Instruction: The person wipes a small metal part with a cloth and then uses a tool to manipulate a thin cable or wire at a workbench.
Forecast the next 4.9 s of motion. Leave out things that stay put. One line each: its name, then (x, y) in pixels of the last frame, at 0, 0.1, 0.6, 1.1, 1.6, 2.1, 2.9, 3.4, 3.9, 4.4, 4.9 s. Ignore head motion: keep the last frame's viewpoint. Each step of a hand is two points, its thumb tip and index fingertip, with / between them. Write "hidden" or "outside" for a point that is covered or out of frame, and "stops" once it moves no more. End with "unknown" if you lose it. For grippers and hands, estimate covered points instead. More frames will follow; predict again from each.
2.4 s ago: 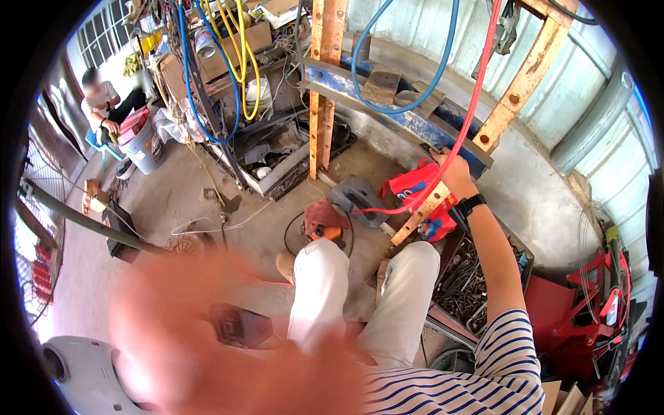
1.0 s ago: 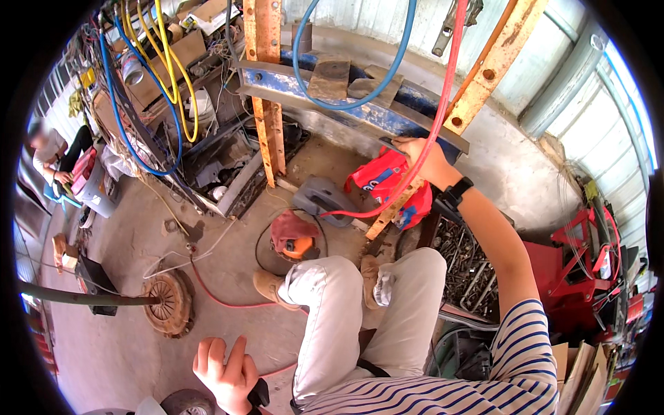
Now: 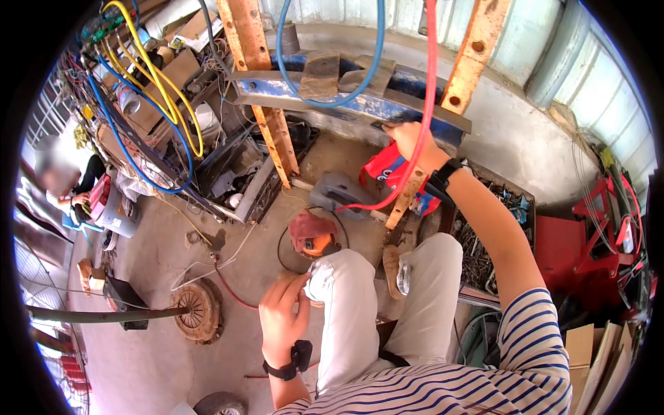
flat gray metal bar with holes: (382, 127) (388, 127) (453, 204) (373, 250) (356, 265) (462, 220) (455, 156) (445, 152) (443, 150) (415, 137) (407, 133)
red hose: (428, 109) (428, 109) (428, 109) (428, 109) (428, 109) (428, 109) (428, 109) (428, 109) (428, 109) (407, 106) (405, 99)
left hand: (299, 295)/(304, 278) (301, 297)/(307, 279) (338, 278)/(333, 253) (359, 244)/(341, 214) (328, 241)/(335, 230) (320, 278)/(325, 272) (309, 284)/(313, 278) (305, 287)/(309, 281) (317, 225)/(323, 223) (361, 208)/(365, 206) (356, 208)/(361, 206)
right hand: (392, 135)/(391, 134) (397, 137)/(395, 134) (460, 208)/(446, 202) (387, 264)/(376, 246) (366, 271)/(357, 261) (478, 205)/(469, 215) (470, 145)/(467, 151) (463, 143)/(462, 151) (458, 160)/(456, 149) (427, 145)/(425, 136) (412, 139)/(411, 130)

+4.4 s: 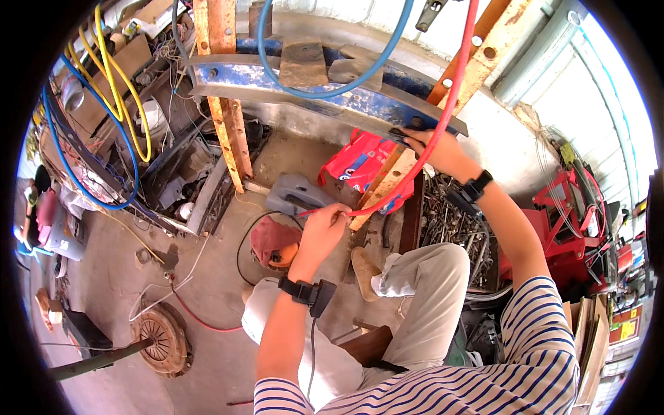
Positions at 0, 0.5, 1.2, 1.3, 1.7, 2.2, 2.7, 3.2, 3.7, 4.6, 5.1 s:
flat gray metal bar with holes: (400, 136) (393, 131) (402, 137) (411, 140) (393, 132) (424, 151) (390, 122) (361, 120) (368, 122) (424, 145) (413, 259)
red hose: (448, 109) (456, 104) (451, 111) (450, 111) (449, 112) (453, 109) (457, 104) (462, 104) (459, 94) (443, 114) (447, 127)
left hand: (345, 215)/(348, 212) (341, 216)/(344, 212) (337, 212)/(341, 208) (336, 212)/(340, 208) (343, 213)/(346, 210) (342, 214)/(345, 211) (356, 203)/(359, 199) (370, 201)/(373, 199) (353, 200)/(357, 196) (319, 210)/(319, 194) (406, 246)/(392, 217)
right hand: (415, 145)/(410, 135) (399, 139)/(397, 129) (413, 146)/(410, 133) (423, 151)/(421, 140) (403, 143)/(401, 129) (437, 162)/(435, 149) (400, 134)/(397, 125) (370, 127)/(368, 120) (373, 129)/(371, 122) (426, 156)/(423, 154) (425, 250)/(419, 272)

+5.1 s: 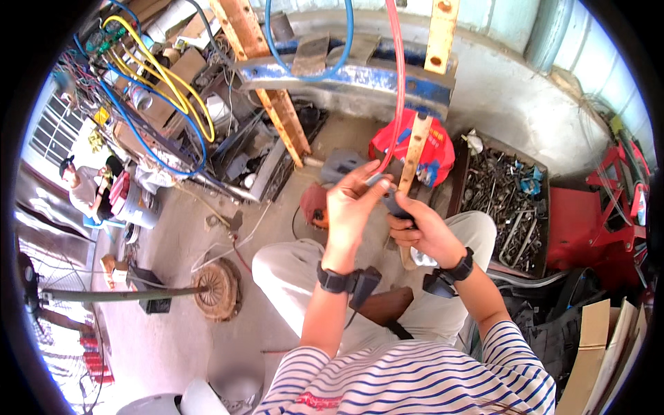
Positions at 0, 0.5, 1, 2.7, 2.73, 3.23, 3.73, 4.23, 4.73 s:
flat gray metal bar with holes: (391, 197) (351, 235) (365, 155) (342, 82) (342, 81) (355, 84) (356, 91) (363, 82) (363, 78)
red hose: (402, 91) (402, 91) (402, 91) (350, 69) (349, 68) (336, 73) (322, 77) stops
left hand: (382, 184)/(373, 161) (334, 218)/(340, 218) (310, 214)/(310, 209) (350, 177)/(350, 167) (350, 177)/(349, 168) (348, 177)/(346, 172) (338, 188)/(333, 185) stops
right hand: (402, 189)/(398, 209) (361, 232)/(356, 248) (373, 161)/(375, 171) (353, 84)/(349, 81) (353, 85)/(349, 82) (362, 86)/(361, 83) (368, 93)/(377, 91) (371, 91)/(378, 90) (368, 84)/(376, 84)

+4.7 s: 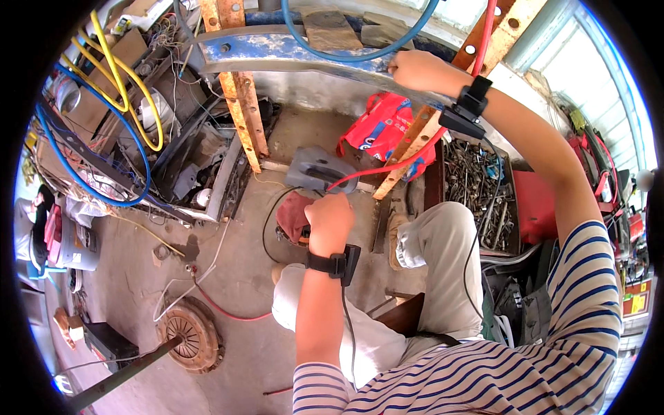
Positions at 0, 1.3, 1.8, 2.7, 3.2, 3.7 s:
flat gray metal bar with holes: (387, 70) (392, 90) (377, 82) (392, 105) (421, 168) (432, 244)
left hand: (349, 207)/(339, 203) (349, 211)/(340, 208) (356, 211)/(346, 208) (345, 215)/(339, 212) (332, 207)/(327, 189) (344, 230)/(340, 217)
right hand: (396, 78)/(400, 78) (401, 97)/(404, 98) (388, 91)/(386, 91) (402, 114)/(401, 103) (437, 167)/(435, 177) (447, 242)/(448, 252)

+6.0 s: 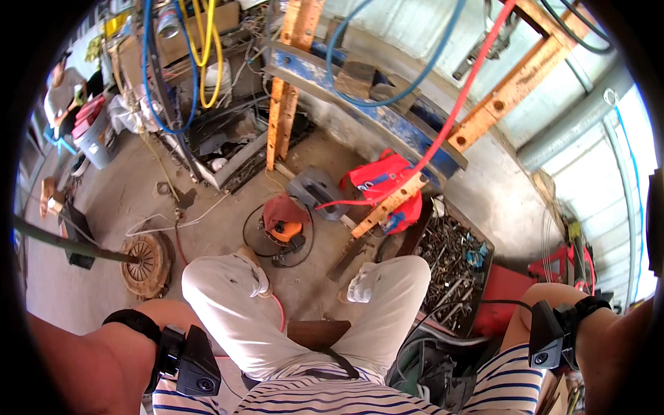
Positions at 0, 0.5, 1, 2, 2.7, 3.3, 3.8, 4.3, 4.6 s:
flat gray metal bar with holes: hidden hidden (528, 308) hidden (405, 249) (371, 240) (439, 196) (423, 166) (433, 174)

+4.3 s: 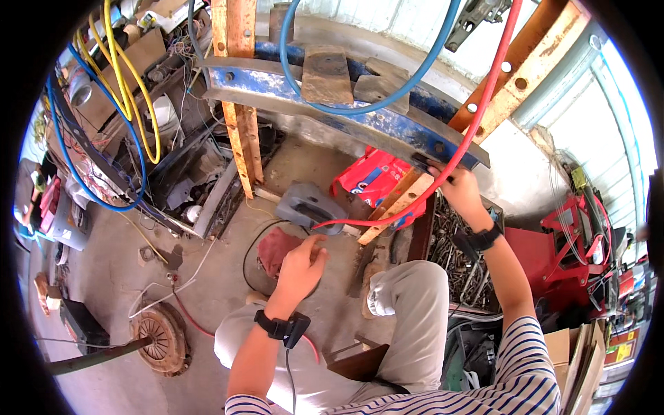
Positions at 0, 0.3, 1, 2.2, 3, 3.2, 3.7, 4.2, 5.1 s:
flat gray metal bar with holes: (426, 163) (440, 170) (414, 157) (445, 186) (399, 149) (397, 148) (387, 146) (382, 144) (390, 147)
left hand: (323, 252)/(324, 240) (331, 248)/(330, 234) (321, 250)/(322, 237) (312, 248)/(313, 236) (306, 247)/(308, 239) (308, 247)/(309, 238) (311, 245)/(312, 235) (307, 241)/(308, 233) (315, 244)/(310, 217)
right hand: (437, 173)/(437, 166) (445, 177)/(443, 170) (423, 168)/(423, 162) (447, 202)/(454, 174) (409, 156)/(409, 150) (408, 161)/(408, 153) (396, 156)/(395, 147) (388, 151)/(395, 149) (384, 158)/(396, 155)

